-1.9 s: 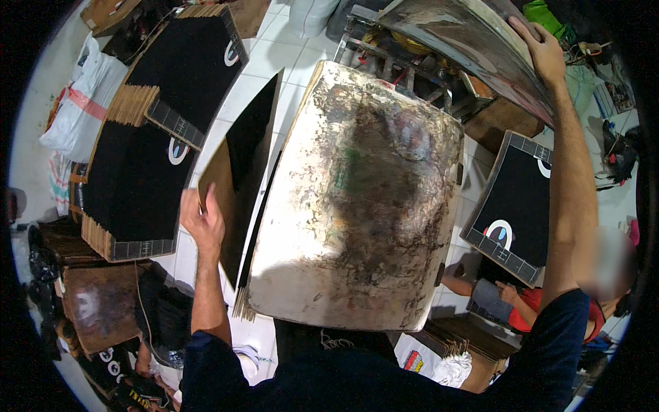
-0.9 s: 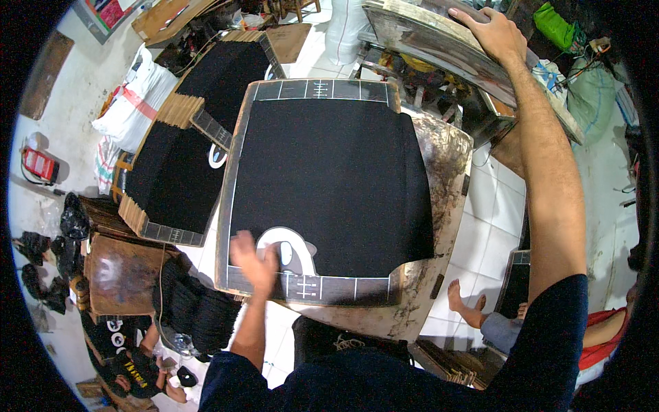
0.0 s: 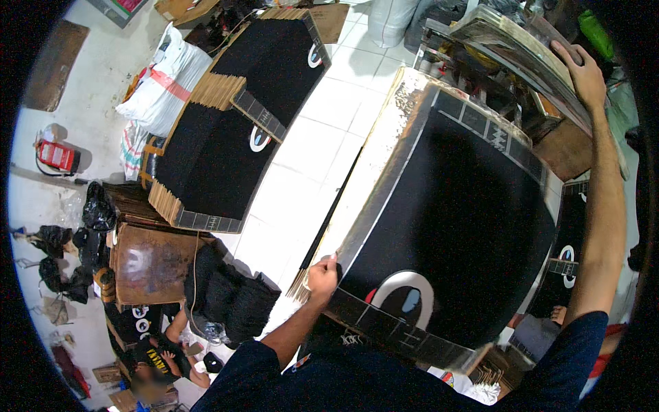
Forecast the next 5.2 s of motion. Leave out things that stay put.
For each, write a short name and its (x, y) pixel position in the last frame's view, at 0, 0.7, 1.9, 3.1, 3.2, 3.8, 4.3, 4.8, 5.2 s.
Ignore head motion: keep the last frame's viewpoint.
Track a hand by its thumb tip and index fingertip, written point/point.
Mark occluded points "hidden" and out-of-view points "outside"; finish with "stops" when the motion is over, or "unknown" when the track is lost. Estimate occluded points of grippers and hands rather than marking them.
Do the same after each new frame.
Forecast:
board with black printed shirt: (448, 232) (423, 217) (441, 207) stops
hinged screen printing frame: (525, 67) (536, 69) (545, 113) (487, 147) stops
wooden squeegee: (564, 49) (571, 48) (545, 92) (479, 140) (477, 159) (482, 150) (478, 175) (484, 162) (482, 149)
left hand: (334, 256)/(333, 263) (321, 273)/(297, 265) (411, 137)/(403, 130) (422, 194)/(402, 152) (423, 192)/(403, 150) (424, 192)/(399, 151) (425, 189)/(400, 143) (423, 187)/(406, 149) (422, 188)/(405, 151)
right hand: (556, 50)/(568, 41) (554, 37)/(573, 51) (528, 88)/(552, 85) (475, 147)/(480, 139) (476, 167)/(478, 158) (479, 155)/(484, 145) (478, 181)/(478, 171) (486, 166)/(485, 155) (483, 153)/(487, 140)

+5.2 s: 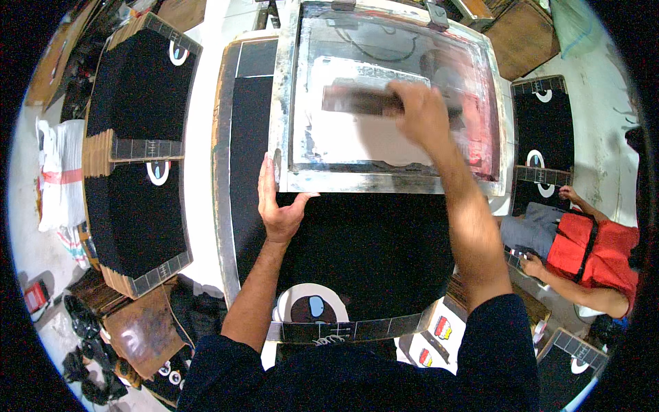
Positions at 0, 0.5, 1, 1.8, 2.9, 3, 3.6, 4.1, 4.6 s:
board with black printed shirt: hidden hidden hidden (250, 253) (144, 334) (153, 386) (269, 210) (291, 186) (346, 213)
hinged screen printing frame: (389, 98) (392, 93) (419, 93) outside outside outside outside outside (518, 7)
wooden squeegee: (386, 103) (386, 130) (410, 142) hidden hidden hidden hidden hidden hidden
left hand: (314, 189)/(268, 159) (315, 188)/(268, 158) (315, 167)/(221, 124) (249, 289)/(248, 286) (130, 303)/(123, 299) (157, 354)/(148, 353) (335, 289)/(313, 274) (206, 308)/(219, 315) (234, 296)/(239, 304)
right hand: (389, 108)/(390, 88) (393, 142)/(386, 128) (387, 152)/(437, 127) unknown

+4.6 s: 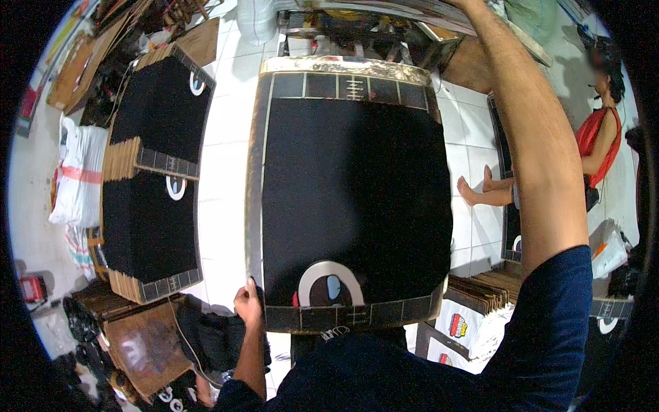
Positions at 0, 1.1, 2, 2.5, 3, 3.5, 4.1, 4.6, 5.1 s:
board with black printed shirt: (352, 196) (351, 185) (348, 179) stops
hinged screen printing frame: (427, 14) (415, 4) (378, 92) (380, 99) (377, 100) (380, 103) (381, 102) (374, 98) (375, 97)
wooden squeegee: hidden hidden (376, 113) (371, 96) (370, 77) (377, 131) (377, 126) (374, 109) (374, 118)
left hand: (251, 280)/(255, 292) (270, 271)/(243, 270) (330, 172)/(286, 142) (330, 173)/(288, 144) (328, 174)/(287, 146) (329, 170)/(288, 142) stops
right hand: outside outside (367, 118)/(369, 110) (366, 103)/(367, 93) (367, 77)/(364, 69) (377, 135)/(373, 127) (381, 125)/(374, 120) (375, 113)/(374, 100) (380, 123)/(374, 113)

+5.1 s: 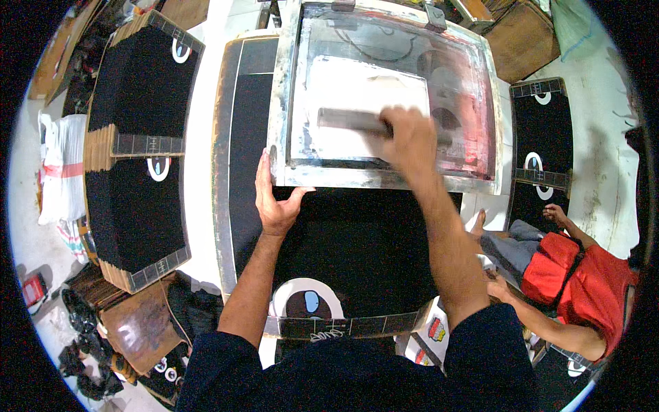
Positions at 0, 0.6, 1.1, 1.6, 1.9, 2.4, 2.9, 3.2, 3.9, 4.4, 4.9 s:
board with black printed shirt: hidden hidden hidden (250, 233) (239, 204) (186, 209) (280, 205) (278, 187) (341, 183) (340, 207) (338, 203)
hinged screen printing frame: (386, 95) (420, 74) outside outside outside outside outside outside outside (506, 12) (484, 0)
wooden squeegee: (381, 124) (458, 34) hidden hidden hidden hidden hidden hidden hidden hidden hidden
left hand: (313, 185)/(264, 155) (297, 107)/(172, 50) (244, 272)/(245, 273) (246, 295)/(237, 287) (229, 294)/(226, 290) (121, 238)/(118, 234) (414, 328)/(418, 315) (341, 287)/(316, 269) (213, 291)/(224, 296) (246, 310)/(232, 308) (244, 304)/(226, 303)
right hand: (388, 132)/(382, 116) (419, 39)/(493, 13) unknown

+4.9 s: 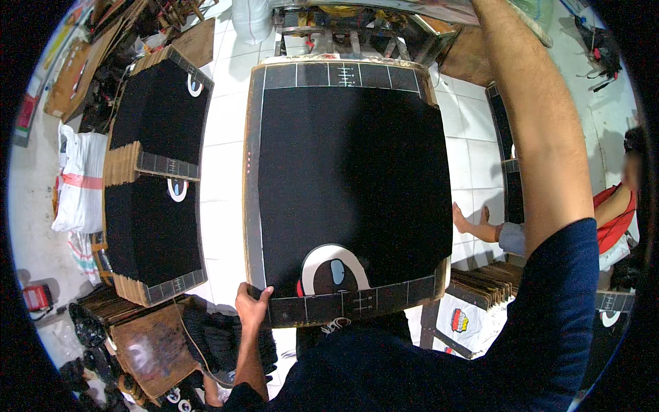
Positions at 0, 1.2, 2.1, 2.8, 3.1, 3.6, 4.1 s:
board with black printed shirt: (348, 191) (350, 233) stops
hinged screen printing frame: (412, 10) (392, 82) (306, 100) (256, 58) (297, 88) (346, 122) (364, 109)
wooden squeegee: hidden (387, 122) (392, 139) stops
spray bottle with purple nozzle: hidden hidden hidden (361, 159) (352, 152) (474, 156) (486, 144)
left hand: (270, 288)/(252, 290) (288, 132)/(308, 131) (225, 162)/(242, 171) (239, 180)/(227, 175) (282, 161)/(275, 160) (279, 182)/(279, 179) (287, 166)/(295, 171)
right hand: outside (361, 133)/(379, 118) (404, 193)/(401, 193) (364, 172)/(370, 166) (351, 159)/(355, 146) (478, 147)/(468, 146) (478, 141)/(471, 142)

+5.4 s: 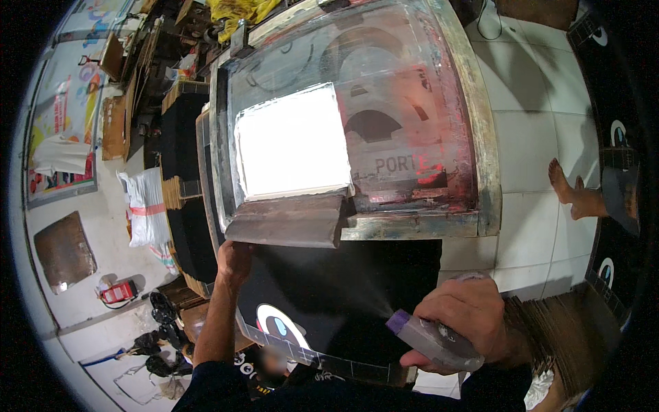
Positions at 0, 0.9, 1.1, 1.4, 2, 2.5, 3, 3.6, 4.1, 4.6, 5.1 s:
hinged screen printing frame: (345, 129) (231, 120) (225, 127) (269, 133) (356, 126) (295, 123) (287, 121) (295, 119) (295, 121) (301, 130) (302, 130)
wooden squeegee: (288, 221) (288, 221) (288, 221) (288, 221) (288, 221) (288, 186) (290, 89) (288, 180) (283, 93) (291, 103) (296, 172)
spray bottle with purple nozzle: (441, 335) (400, 185) (401, 161) hidden hidden hidden hidden hidden hidden hidden hidden
left hand: (243, 236)/(254, 231) (212, 235)/(220, 231) (219, 241)/(224, 236) (214, 236)/(220, 227) (239, 228)/(251, 223) (256, 224)/(234, 214) (277, 229)/(238, 203) (274, 227)/(239, 204) stops
right hand: (399, 363)/(417, 319) (393, 197)/(391, 183) (389, 174)/(386, 163) (369, 152)/(369, 147) (553, 203)/(553, 196) (290, 189)/(282, 177) (289, 94)/(276, 83) (292, 181)/(281, 175) (282, 93)/(270, 84) (286, 103)/(276, 90) (298, 177)/(292, 165)

